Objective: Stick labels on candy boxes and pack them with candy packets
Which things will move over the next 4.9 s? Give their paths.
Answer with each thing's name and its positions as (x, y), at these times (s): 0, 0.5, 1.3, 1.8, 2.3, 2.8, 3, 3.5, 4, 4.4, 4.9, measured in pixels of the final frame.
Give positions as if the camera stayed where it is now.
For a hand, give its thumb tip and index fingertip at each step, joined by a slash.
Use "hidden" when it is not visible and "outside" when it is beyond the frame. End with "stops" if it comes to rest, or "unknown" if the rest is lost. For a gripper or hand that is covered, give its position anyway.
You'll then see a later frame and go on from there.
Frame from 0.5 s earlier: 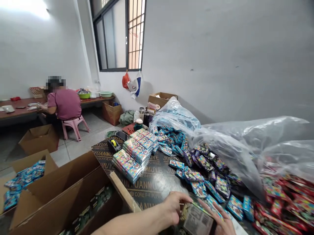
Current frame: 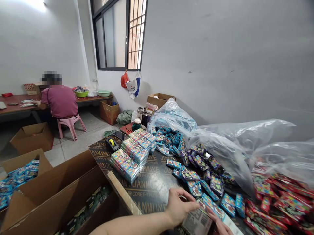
printed candy sleeve pack: (196, 223) outside outside (184, 210) (204, 232) outside outside (202, 234) outside (168, 190) (168, 194)
left hand: (199, 205)/(196, 203) (201, 213)/(198, 215) (188, 209)/(187, 211) (174, 190)/(172, 190) (191, 212)/(190, 211) (195, 218)/(194, 220) (195, 216)/(194, 218) (193, 216)/(195, 218) (193, 216)/(191, 210) (159, 216)/(180, 220) (176, 218)/(183, 209)

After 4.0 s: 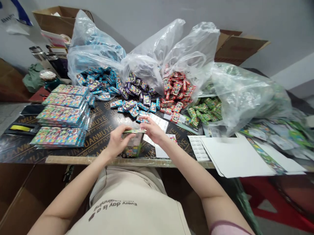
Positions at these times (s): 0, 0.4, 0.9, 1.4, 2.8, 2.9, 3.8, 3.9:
printed candy sleeve pack: (133, 143) (113, 128) (110, 132) (137, 142) (132, 144) (132, 144) (63, 140) (57, 139)
left hand: (131, 132)/(129, 130) (117, 146)/(130, 137) (126, 139)/(129, 131) (139, 135)/(137, 127) (134, 135)/(131, 135) (134, 136)/(131, 135) (70, 152)/(77, 145) (65, 149)/(72, 142)
right hand: (141, 124)/(141, 118) (171, 134)/(171, 133) (172, 134)/(171, 135) (161, 129)/(165, 120) (135, 130)/(136, 121) (136, 129)/(135, 121) (154, 135)/(154, 130) (153, 136)/(153, 131)

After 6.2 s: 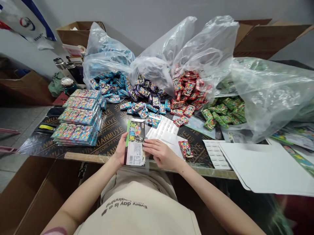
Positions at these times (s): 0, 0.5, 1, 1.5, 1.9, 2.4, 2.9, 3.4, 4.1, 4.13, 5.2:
printed candy sleeve pack: (136, 143) (135, 151) (134, 146) (138, 151) (136, 146) (139, 142) (142, 136) (147, 140) (145, 144) (145, 144) (147, 145)
left hand: (132, 133)/(146, 138) (140, 150)/(146, 145) (140, 144)/(143, 141) (142, 157)/(148, 147) (140, 143)/(144, 144) (140, 141)/(140, 144) (140, 138)/(139, 138) (144, 142)/(144, 138) (141, 132)/(144, 130) (142, 133)/(144, 130) (142, 144)/(147, 142)
right hand: (152, 151)/(141, 149) (140, 144)/(146, 140) (150, 132)/(154, 121) (143, 152)/(141, 140) (151, 132)/(154, 120) (143, 135)/(143, 133) (142, 145)/(142, 143) (150, 135)/(150, 133) (152, 131)/(154, 129) (153, 132)/(154, 130) (156, 144)/(152, 141)

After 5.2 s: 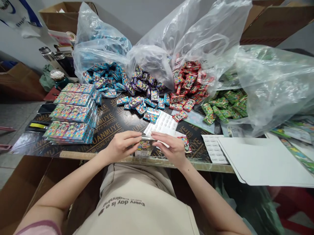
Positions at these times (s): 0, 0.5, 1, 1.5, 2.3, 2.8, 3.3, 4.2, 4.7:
printed candy sleeve pack: (144, 145) (127, 130) (130, 138) (124, 137) (128, 141) (126, 139) (124, 139) (118, 138) (122, 138)
blue candy packet: (151, 116) (151, 116) (142, 126) (144, 145) (148, 144) hidden hidden hidden hidden
purple candy packet: (155, 95) (155, 95) (155, 95) (155, 95) (155, 95) (155, 95) (156, 95) (135, 131) (146, 133)
left hand: (139, 143)/(145, 141) (110, 124)/(108, 121) (129, 132)/(129, 129) (145, 136)/(145, 136) (136, 151)/(139, 125) (135, 148)/(135, 125) (135, 148)/(135, 127) (138, 128)/(132, 119) (131, 148)/(134, 127)
right hand: (154, 143)/(150, 139) (145, 139)/(145, 128) (144, 127)/(144, 122) (146, 151)/(147, 131) (149, 151)/(149, 135) (162, 122)/(171, 111) (156, 102)/(154, 91) (142, 145)/(143, 132) (148, 141)/(146, 127)

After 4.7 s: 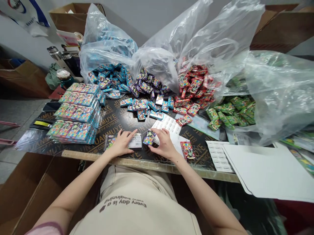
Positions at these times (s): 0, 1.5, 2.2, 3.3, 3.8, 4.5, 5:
printed candy sleeve pack: (124, 140) (119, 142) (127, 142) (125, 142) (125, 142) (126, 142) (131, 142)
red candy packet: (184, 121) (143, 144) (146, 141) hidden hidden hidden hidden
green candy packet: hidden hidden hidden (154, 150) (144, 156) (155, 143) (150, 140)
left hand: (133, 151)/(137, 130) (144, 138)/(141, 143) (132, 150)/(133, 127) (156, 149)/(153, 150) (138, 139)/(137, 138) (130, 151)/(135, 129) (137, 150)/(137, 127)
right hand: (151, 145)/(150, 130) (144, 154)/(146, 132) (142, 152)/(147, 129) (158, 143)/(154, 133) (149, 149)/(153, 130) (150, 152)/(155, 135) (148, 149)/(159, 129)

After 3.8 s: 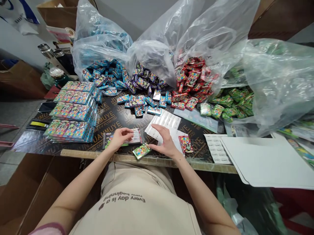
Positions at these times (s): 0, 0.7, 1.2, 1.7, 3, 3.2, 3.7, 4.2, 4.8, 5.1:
printed candy sleeve pack: (123, 138) (124, 138) (129, 139) (142, 137) (143, 140) (145, 143) (145, 145) (145, 145) (142, 146) (139, 146)
green candy packet: (142, 151) (152, 138) (147, 136) hidden hidden hidden hidden hidden hidden hidden
left hand: (136, 135)/(134, 134) (129, 147)/(132, 125) (135, 146)/(135, 124) (136, 128)/(140, 128) (139, 128)/(139, 130) (141, 133)/(143, 134) (140, 136)/(153, 133) (141, 135)/(148, 132) (138, 135)/(141, 138) (138, 135)/(138, 139)
right hand: (147, 144)/(150, 126) (148, 147)/(152, 130) (146, 144)/(157, 124) (152, 118)/(151, 117) (149, 127)/(148, 127) (151, 136)/(148, 135) (178, 131)/(179, 131) (179, 133)/(177, 135) (156, 124)/(159, 127) (138, 132)/(144, 133)

